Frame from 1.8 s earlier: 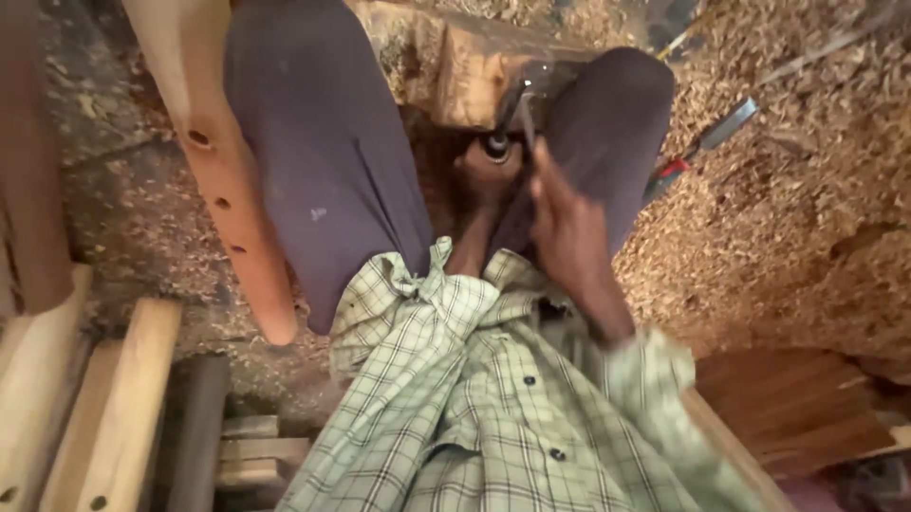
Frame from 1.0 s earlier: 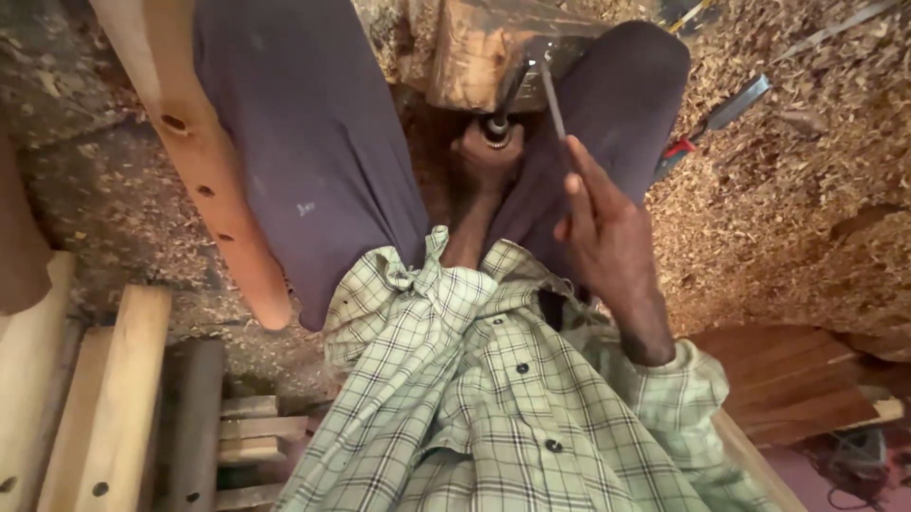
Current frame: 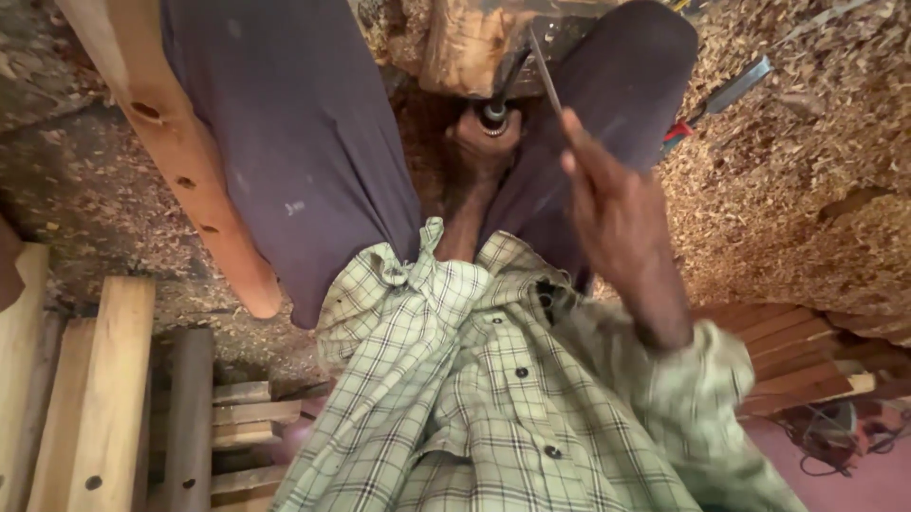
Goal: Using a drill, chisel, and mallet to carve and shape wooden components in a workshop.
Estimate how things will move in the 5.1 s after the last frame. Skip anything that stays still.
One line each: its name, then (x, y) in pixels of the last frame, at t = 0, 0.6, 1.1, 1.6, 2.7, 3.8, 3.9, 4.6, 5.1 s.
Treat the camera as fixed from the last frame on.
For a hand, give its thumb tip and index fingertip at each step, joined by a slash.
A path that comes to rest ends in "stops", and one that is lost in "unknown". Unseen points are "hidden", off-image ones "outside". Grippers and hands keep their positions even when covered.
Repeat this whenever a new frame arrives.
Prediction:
thin metal file: (548, 80) (539, 70) (552, 47) (585, 55) (560, 85) (545, 56) (543, 53) (549, 80) (543, 39)
right hand: (570, 165)/(571, 124) (559, 136)/(560, 94) (562, 105)/(567, 65) (595, 120)/(600, 72) (578, 136)/(575, 94) (560, 80)/(561, 41) (567, 119)/(569, 77) (565, 137)/(566, 94) (555, 97)/(557, 53)

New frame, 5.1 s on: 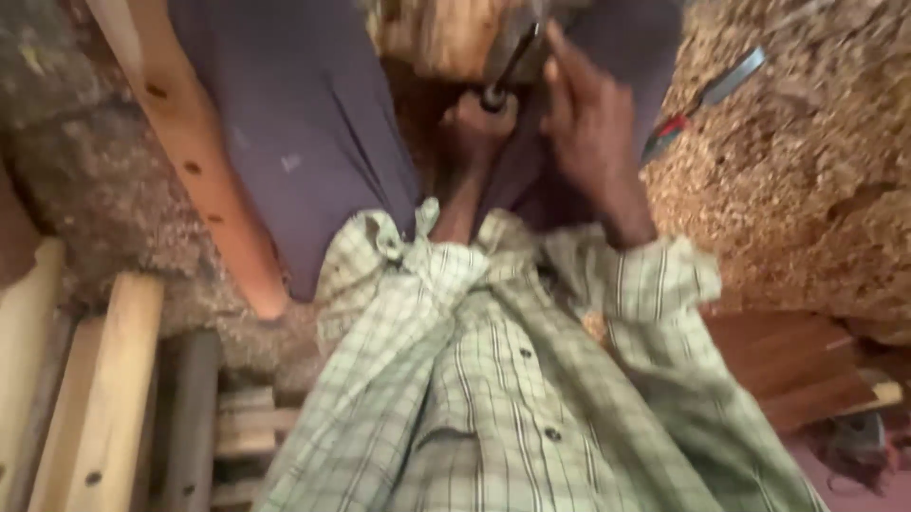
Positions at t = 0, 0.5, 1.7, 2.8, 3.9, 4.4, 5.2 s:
thin metal file: (542, 13) (560, 37) (553, 34) (565, 68) (568, 24) (557, 20) (571, 29)
dark gouge chisel with metal ferrule: (498, 88) (509, 80) (503, 79) (506, 88) (512, 79) (506, 84) (511, 74)
right hand: (555, 72)/(556, 28) (563, 87)/(568, 43) (564, 105)/(569, 64) (587, 138)/(586, 102) (570, 74)/(572, 33) (572, 83)/(575, 41) (571, 83)/(575, 35)

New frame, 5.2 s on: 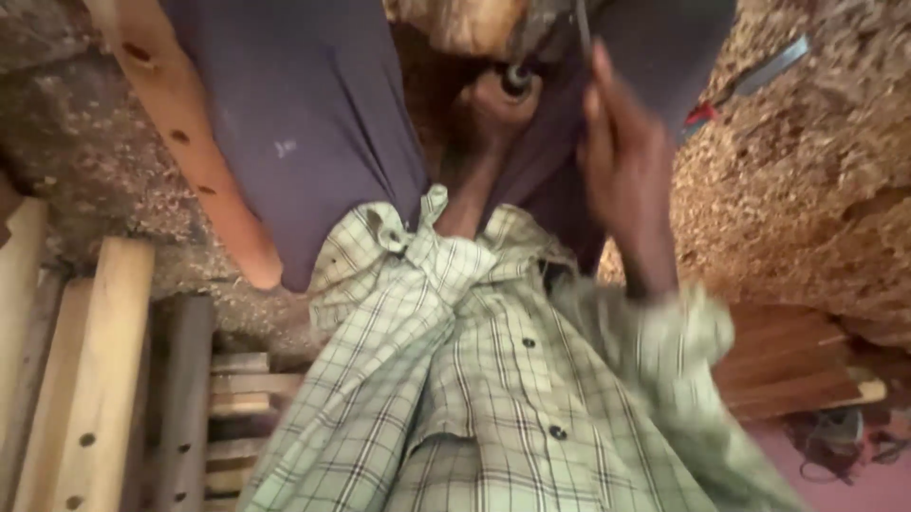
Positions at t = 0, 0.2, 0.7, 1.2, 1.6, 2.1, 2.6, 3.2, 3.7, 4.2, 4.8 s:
thin metal file: (584, 28) (575, 28) (614, 29) (584, 29) (571, 18) (607, 29) (578, 31) (575, 44) (573, 54) (595, 39) (623, 20)
dark gouge chisel with metal ferrule: (520, 70) (512, 76) (511, 80) (516, 82) (505, 83) (508, 56) (507, 76) (505, 87) (498, 71) (502, 53) (504, 71)
left hand: (530, 80)/(503, 94) (529, 75)/(503, 92) (526, 84)/(499, 100) (526, 83)/(498, 99) (525, 83)/(497, 96) (522, 83)/(495, 95) (524, 81)/(501, 96) (524, 82)/(499, 92) (516, 68)/(486, 81) (520, 76)/(492, 87) (522, 78)/(498, 92)
right hand: (583, 85)/(588, 35) (592, 111)/(600, 65) (635, 102)/(632, 61) (588, 95)/(597, 51) (573, 70)/(581, 21) (611, 107)/(617, 64) (594, 87)/(596, 43) (576, 57)/(581, 14) (591, 122)/(591, 81) (584, 34)/(582, 12) (639, 66)/(632, 27)

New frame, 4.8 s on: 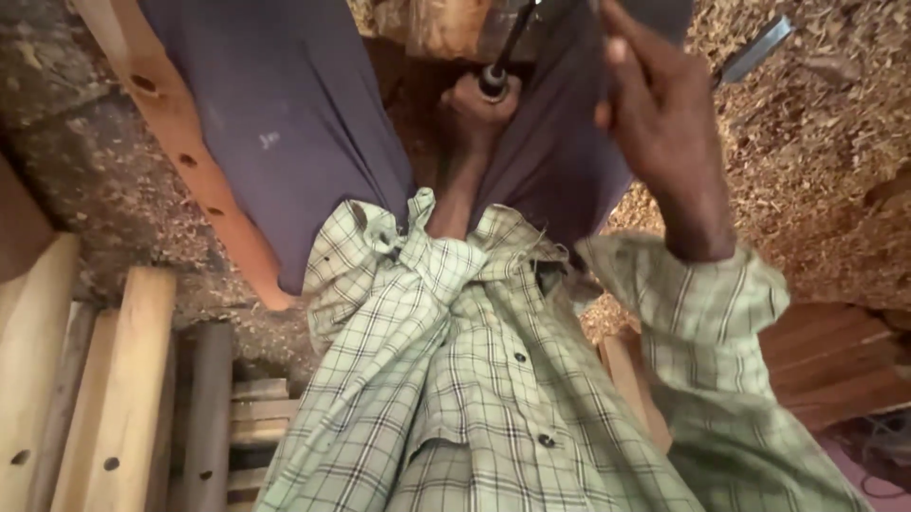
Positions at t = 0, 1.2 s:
right hand: (614, 50)/(606, 13) (560, 57)/(558, 35)

